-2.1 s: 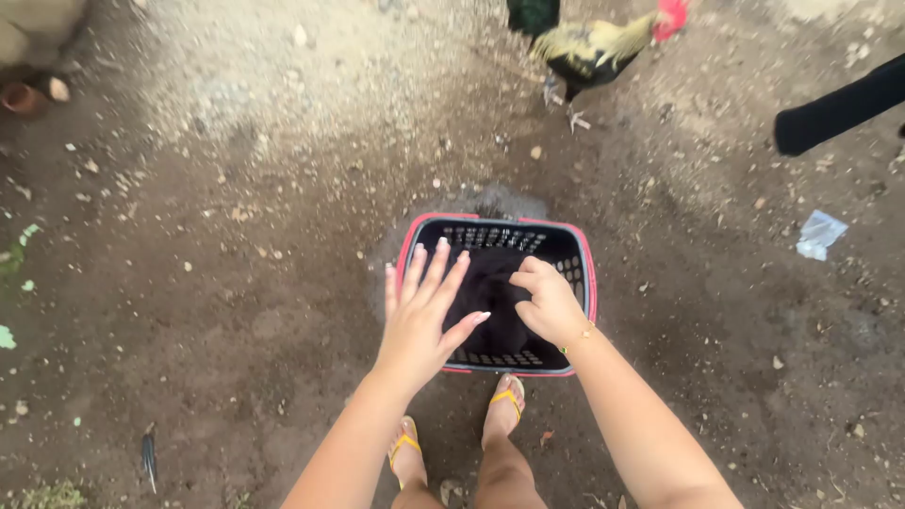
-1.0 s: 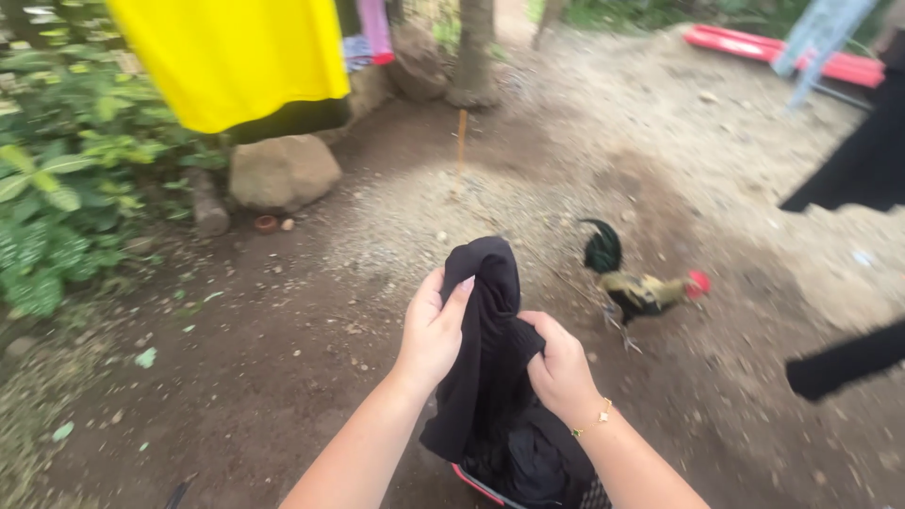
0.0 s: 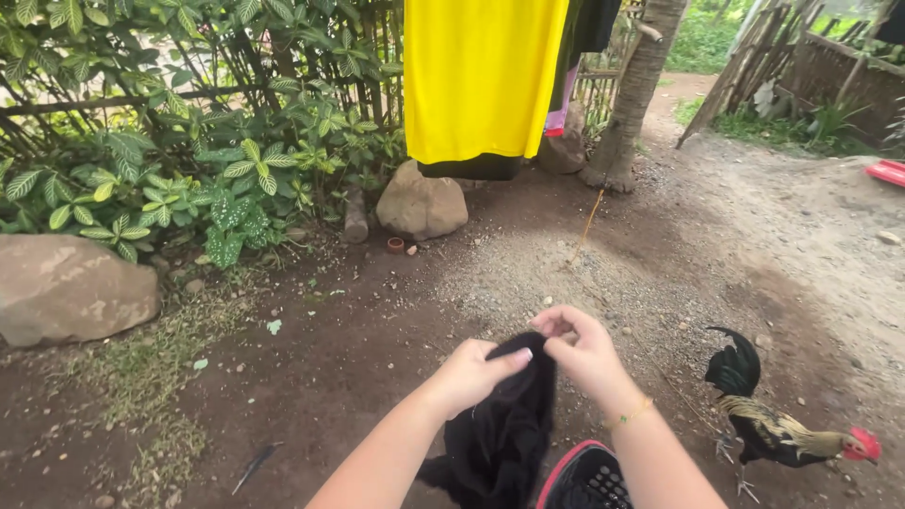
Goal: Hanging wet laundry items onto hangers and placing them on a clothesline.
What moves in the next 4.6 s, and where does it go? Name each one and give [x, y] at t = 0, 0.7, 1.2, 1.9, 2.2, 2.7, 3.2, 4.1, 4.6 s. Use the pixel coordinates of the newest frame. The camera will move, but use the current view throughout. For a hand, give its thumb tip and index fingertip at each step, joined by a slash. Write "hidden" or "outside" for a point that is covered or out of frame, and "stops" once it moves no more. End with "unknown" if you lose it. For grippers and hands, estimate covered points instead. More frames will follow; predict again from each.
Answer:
black shorts: [498, 431] [421, 385] [352, 356] [372, 335] [354, 362] [267, 360] [324, 354] [367, 326] [361, 272]
left hand: [524, 358]/[517, 380] [420, 345]/[431, 349] [327, 284]/[335, 295] [321, 361]/[345, 368] [273, 323]/[306, 315] [335, 311]/[338, 333] [283, 303]/[279, 315] [290, 283]/[307, 288] [296, 214]/[301, 227]
right hand: [550, 346]/[537, 327] [411, 336]/[394, 341] [390, 306]/[373, 309] [404, 263]/[372, 253] [414, 314]/[394, 324] [314, 395]/[306, 392] [391, 308]/[371, 315] [402, 251]/[397, 234] [422, 216]/[424, 207]

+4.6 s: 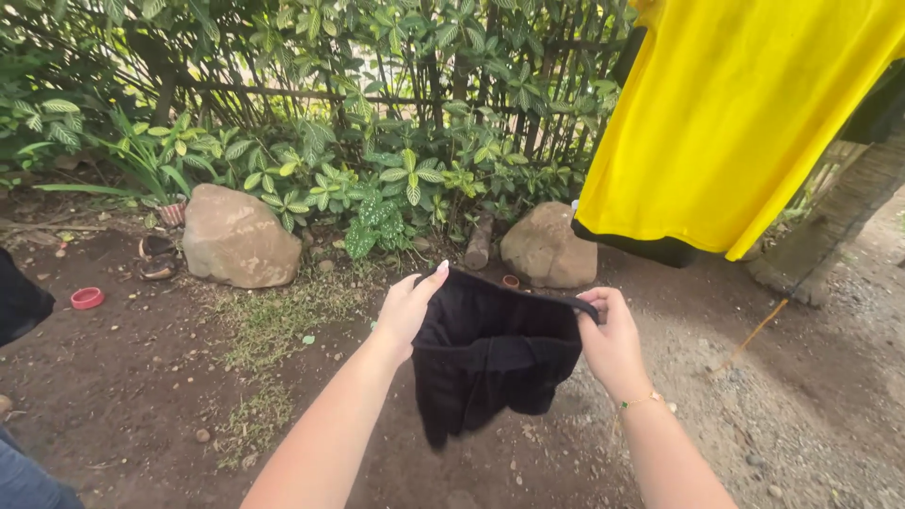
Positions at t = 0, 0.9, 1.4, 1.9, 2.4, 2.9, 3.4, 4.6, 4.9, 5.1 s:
black shorts: [491, 353] [432, 168] [433, 105] [438, 100] [434, 170] [442, 288] [475, 343] [526, 383] [521, 386] [510, 379]
black plastic hanger: hidden outside outside outside outside [512, 163] [570, 251] [538, 322] stops
left hand: [442, 271]/[441, 282] outside/[473, 34] outside outside [456, 25]/[447, 65] [479, 205]/[478, 214] [505, 255]/[509, 266] [516, 320]/[508, 299] [516, 324]/[512, 300] [503, 312]/[499, 291]
right hand: [578, 309]/[583, 299] [513, 111]/[517, 102] outside outside [537, 40]/[552, 27] [505, 259]/[503, 250] [568, 300]/[560, 294] [559, 347]/[565, 351] [567, 350]/[567, 349] [589, 377]/[590, 378]

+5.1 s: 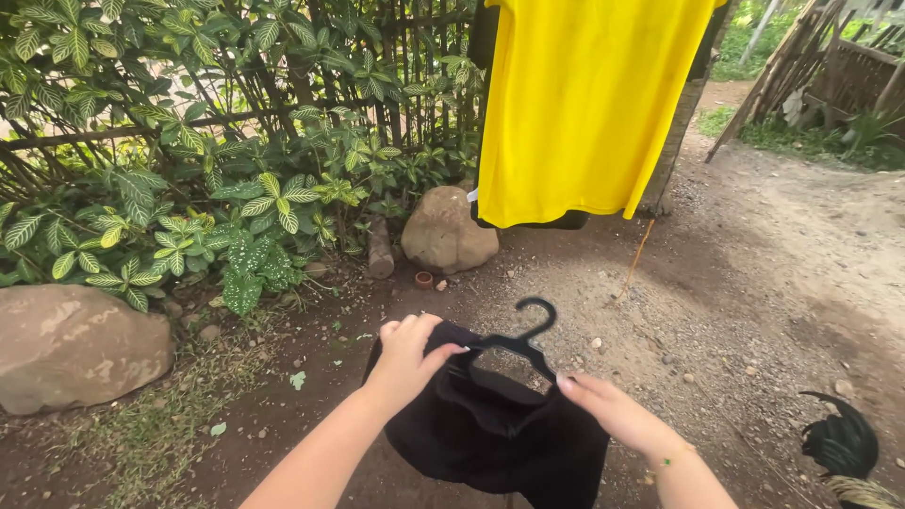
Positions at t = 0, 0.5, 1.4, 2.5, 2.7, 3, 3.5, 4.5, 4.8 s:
black shorts: [489, 421] [423, 415] [427, 402] [464, 401] [478, 403] [500, 408] [467, 453] outside outside
black plastic hanger: [502, 356] [457, 371] [449, 363] [516, 350] [520, 338] [511, 333] [470, 365] outside hidden
left hand: [457, 351]/[444, 327] [410, 369]/[404, 347] [389, 372]/[389, 350] [392, 353]/[365, 345] [405, 333]/[384, 299] [449, 337]/[420, 271] [437, 357]/[410, 313] outside unknown
right hand: [567, 382]/[564, 378] [567, 374]/[550, 375] [557, 415]/[547, 432] [570, 376]/[568, 360] [570, 367]/[571, 347] [567, 364]/[563, 345] [514, 397]/[481, 388] [6, 325]/outside unknown

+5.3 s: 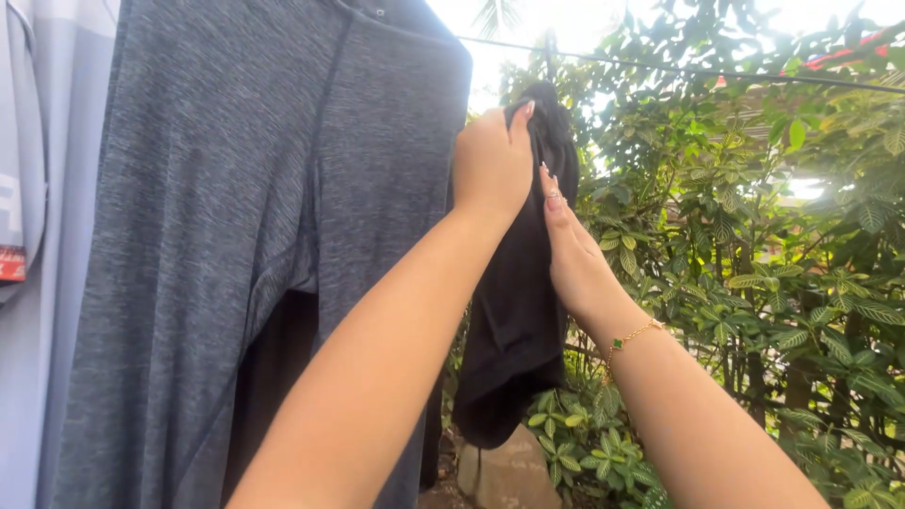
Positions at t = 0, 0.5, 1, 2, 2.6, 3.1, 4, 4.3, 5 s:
black shorts: [515, 283] [500, 271] [513, 298] [547, 347] hidden hidden hidden hidden hidden
black plastic hanger: [544, 96] [516, 103] [543, 98] hidden hidden hidden hidden hidden hidden
left hand: [527, 106]/[508, 138] [506, 108]/[492, 132] [547, 177]/[499, 139] outside outside unknown
right hand: [555, 197]/[542, 171] [527, 195]/[516, 174] [548, 238]/[520, 226] outside outside unknown

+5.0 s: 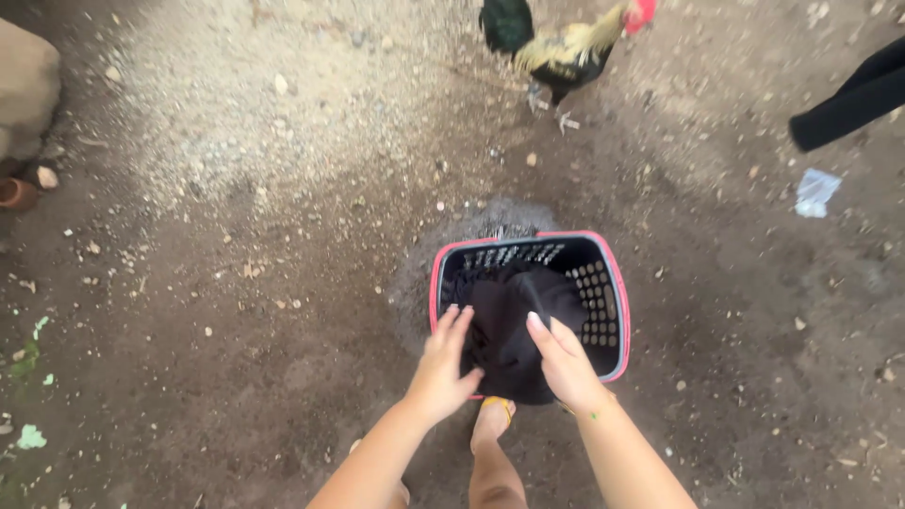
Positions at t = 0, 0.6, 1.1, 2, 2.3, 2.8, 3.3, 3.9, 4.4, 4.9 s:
black trousers with white label: [520, 328] [521, 333] [490, 386] [278, 436] [165, 475] outside outside outside outside hidden
left hand: [479, 371]/[467, 309] [524, 334]/[526, 304] [487, 294]/[480, 279] outside outside outside unknown
right hand: [533, 320]/[507, 312] [651, 287]/[647, 303] [542, 494]/[608, 437] unknown

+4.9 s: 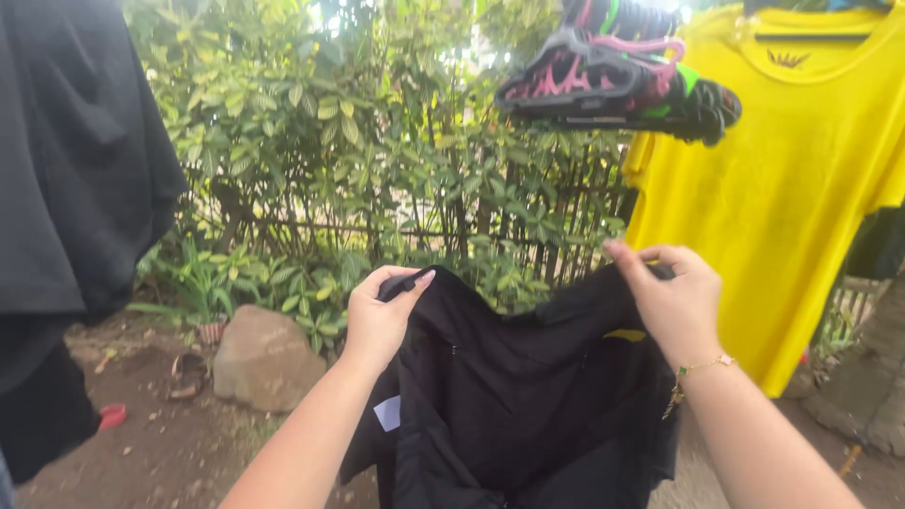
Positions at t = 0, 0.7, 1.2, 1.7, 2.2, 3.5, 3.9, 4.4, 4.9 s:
black trousers with white label: [509, 396] [498, 255] [492, 244] [473, 274] [456, 350] [485, 454] [487, 458] [483, 450] [477, 444]
black plastic hanger: [580, 78] [553, 65] [552, 64] [530, 46] [468, 205] [506, 456] [504, 458] [490, 448] outside
left hand: [428, 279]/[422, 278] [426, 134]/[416, 135] [427, 129]/[416, 134] [405, 167]/[396, 179] [446, 240]/[454, 230] [527, 363]/[524, 359] [532, 375]/[522, 383] [519, 362]/[524, 374] [510, 353]/[509, 364]
right hand: [612, 251]/[633, 264] [600, 80]/[626, 58] [601, 74]/[622, 75] [592, 130]/[602, 140] [527, 288]/[527, 289] [542, 503]/outside [534, 491]/[525, 503] [518, 478]/[509, 489] outside

